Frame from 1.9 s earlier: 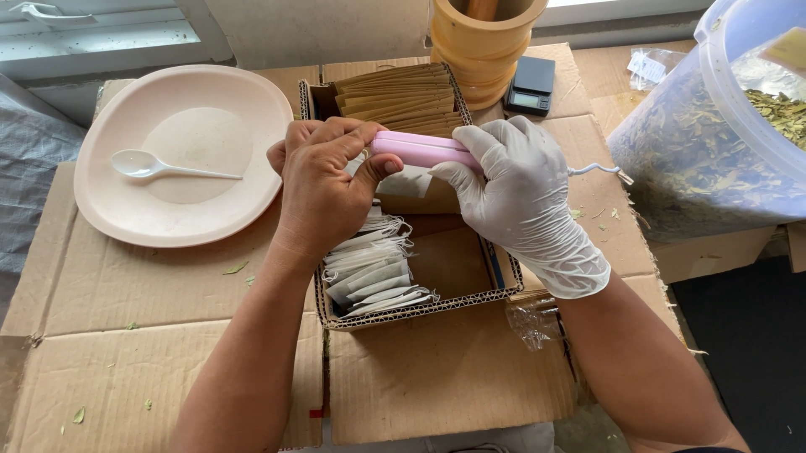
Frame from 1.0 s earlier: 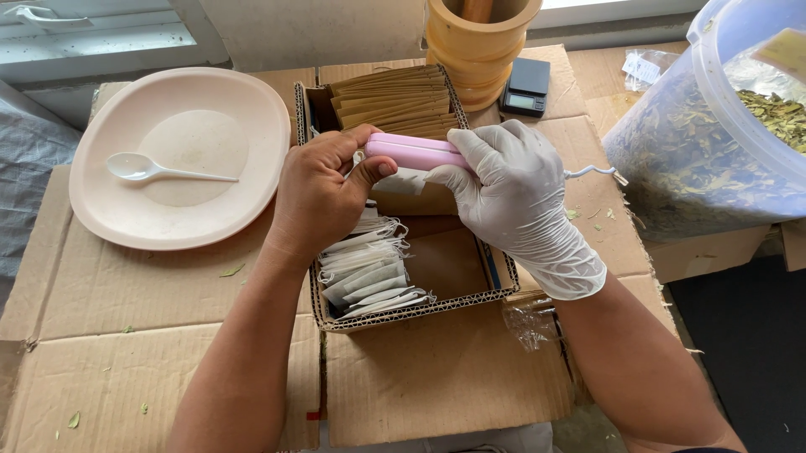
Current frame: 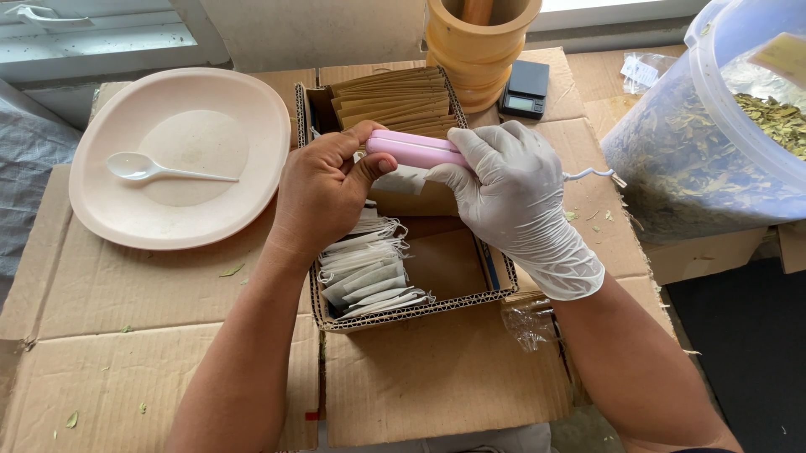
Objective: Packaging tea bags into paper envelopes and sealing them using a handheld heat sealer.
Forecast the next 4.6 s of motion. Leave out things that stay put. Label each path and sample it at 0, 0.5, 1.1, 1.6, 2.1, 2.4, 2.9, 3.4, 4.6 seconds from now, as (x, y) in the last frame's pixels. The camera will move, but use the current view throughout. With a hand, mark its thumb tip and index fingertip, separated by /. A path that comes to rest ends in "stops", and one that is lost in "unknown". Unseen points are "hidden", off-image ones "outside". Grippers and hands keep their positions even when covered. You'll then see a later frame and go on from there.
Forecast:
pink handheld heat sealer: (431, 151) (430, 150) (434, 133) (427, 127) (427, 121) (428, 125) (427, 128) (418, 121) (415, 127)
white tea bag: (402, 180) (401, 180) (405, 166) (401, 162) (404, 163) (403, 166) (402, 167) (393, 161) (390, 166)
left hand: (393, 153)/(390, 136) (392, 154)/(382, 128) (399, 150)/(374, 104) (392, 143)/(371, 112) (387, 145)/(376, 121) (387, 147)/(375, 128) (388, 148)/(376, 131) (378, 137)/(365, 118) (373, 141)/(358, 121)
right hand: (436, 161)/(453, 136) (434, 160)/(453, 136) (436, 143)/(454, 119) (424, 132)/(443, 112) (429, 131)/(444, 98) (428, 134)/(443, 104) (428, 138)/(443, 108) (419, 127)/(434, 100) (412, 134)/(431, 105)

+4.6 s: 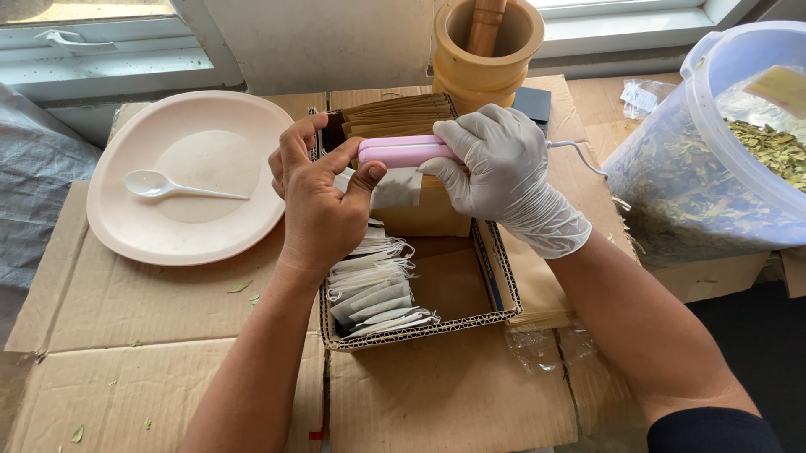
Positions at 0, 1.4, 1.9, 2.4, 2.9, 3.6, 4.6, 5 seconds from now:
pink handheld heat sealer: (423, 151) (423, 150) (421, 145) (422, 147) (421, 146) (421, 146) (452, 163) (456, 168)
white tea bag: (398, 187) (398, 187) (395, 185) (395, 186) (393, 185) (393, 185) (429, 228) (429, 228)
left hand: (382, 164)/(368, 144) (385, 163)/(363, 143) (375, 160)/(360, 129) (376, 160)/(360, 129) (373, 158)/(360, 127) (376, 157)/(361, 133) (411, 199)/(378, 133) (405, 216)/(389, 149)
right hand: (421, 158)/(438, 130) (417, 158)/(435, 129) (418, 156)/(440, 125) (420, 160)/(442, 132) (420, 158)/(437, 118) (411, 167)/(437, 123) (446, 184)/(460, 148) (449, 188)/(462, 154)

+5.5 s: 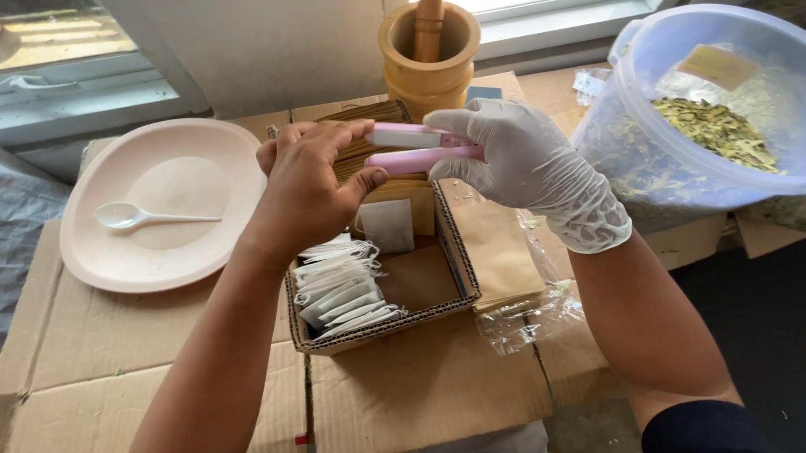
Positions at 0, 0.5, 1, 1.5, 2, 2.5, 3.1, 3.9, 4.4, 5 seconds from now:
pink handheld heat sealer: (432, 147) (494, 161) (486, 172) (487, 179) (489, 181) (481, 188) stops
brown paper envelope: (496, 250) (496, 250) (496, 250) (496, 250) (493, 244) (501, 208) (485, 112) (374, 214) (342, 170) (325, 131)
left hand: (390, 175)/(371, 124) (474, 183)/(469, 142) (479, 197)/(471, 173) (486, 222)/(461, 195) (475, 205)/(465, 192) (477, 177)/(469, 181) (428, 116)/(427, 119) (366, 205)/(333, 119) (347, 155)/(319, 100) (336, 139)/(275, 115)
right hand: (435, 175)/(427, 119) (493, 181)/(499, 140) (483, 186)/(499, 159) (512, 158)/(501, 142) (508, 155)/(505, 143) (517, 120)/(506, 131) (519, 124)/(539, 93) (402, 173)/(419, 183) (368, 159)/(386, 52) (393, 106)/(408, 11)

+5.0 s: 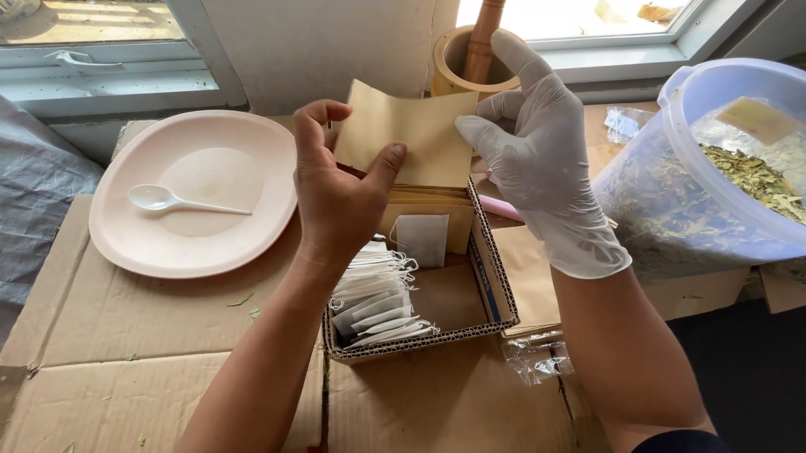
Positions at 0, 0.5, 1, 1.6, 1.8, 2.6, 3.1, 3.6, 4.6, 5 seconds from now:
brown paper envelope: (405, 138) (446, 197) (422, 194) (434, 195) (436, 198) (428, 202) (418, 196) (418, 192) (409, 193) (407, 177)
left hand: (402, 148)/(347, 117) (454, 245)/(429, 129) (421, 196)/(408, 173) (470, 241)/(423, 125) (468, 240)/(435, 164) (462, 246)/(412, 173) (458, 239)/(397, 166) (456, 236)/(396, 164) (432, 216)/(393, 147) (436, 216)/(390, 133)
right hand: (465, 121)/(491, 33) (452, 169)/(438, 84) (445, 166)/(432, 97) (446, 162)/(442, 100) (445, 161)/(441, 104) (436, 178)/(428, 102) (435, 181)/(410, 127) (432, 183)/(409, 105) (428, 162)/(391, 122) (421, 156)/(420, 91)

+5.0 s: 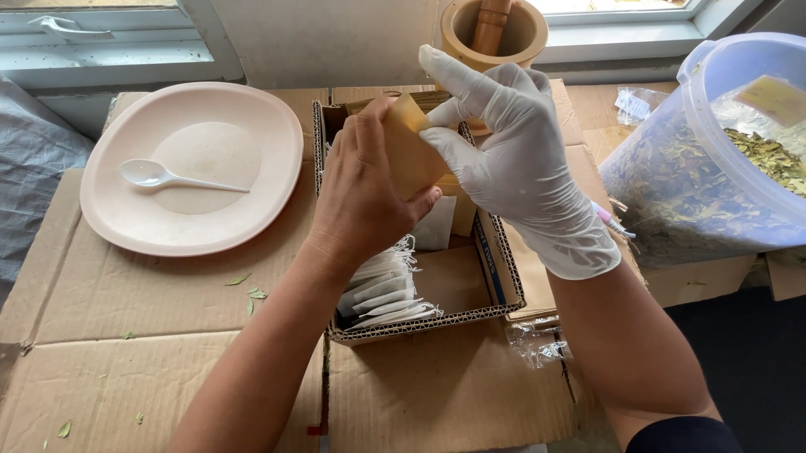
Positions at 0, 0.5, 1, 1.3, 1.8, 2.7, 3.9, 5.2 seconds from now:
left hand: (439, 194)/(393, 104) (428, 188)/(385, 105) (415, 186)/(387, 102) (430, 188)/(380, 95) (426, 198)/(373, 81) (457, 213)/(406, 100) (431, 213)/(376, 104) (432, 198)/(381, 96)
right hand: (426, 129)/(427, 55) (423, 137)/(422, 60) (425, 143)/(415, 67) (431, 146)/(419, 60) (480, 133)/(433, 79) (433, 190)/(410, 79) (438, 133)/(448, 54) (435, 160)/(433, 19)

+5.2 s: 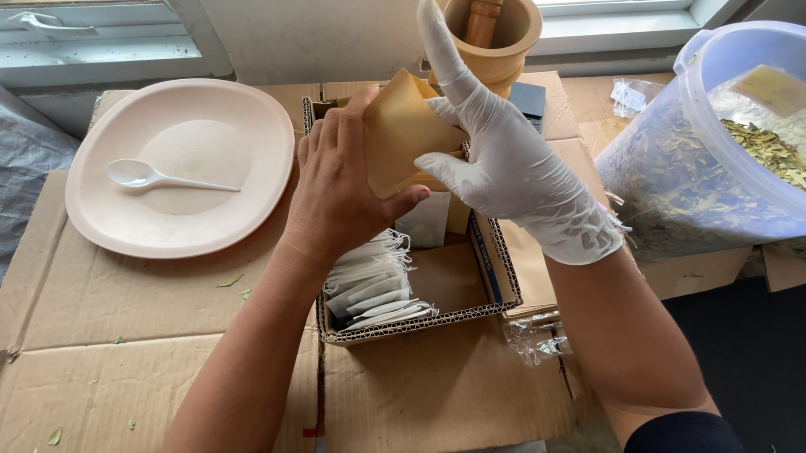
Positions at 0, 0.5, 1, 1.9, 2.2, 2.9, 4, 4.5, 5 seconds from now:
left hand: (427, 195)/(373, 91) (420, 194)/(368, 91) (426, 186)/(369, 83) (423, 199)/(378, 93) (423, 199)/(383, 92) (427, 194)/(379, 93) (433, 180)/(384, 101) (433, 180)/(355, 86) (442, 184)/(372, 92)
right hand: (428, 157)/(424, 10) (421, 165)/(413, 33) (420, 160)/(416, 23) (431, 143)/(428, 22) (439, 158)/(428, 21) (436, 154)/(423, 21) (420, 158)/(425, 17) (432, 152)/(427, 14) (422, 150)/(409, 22)

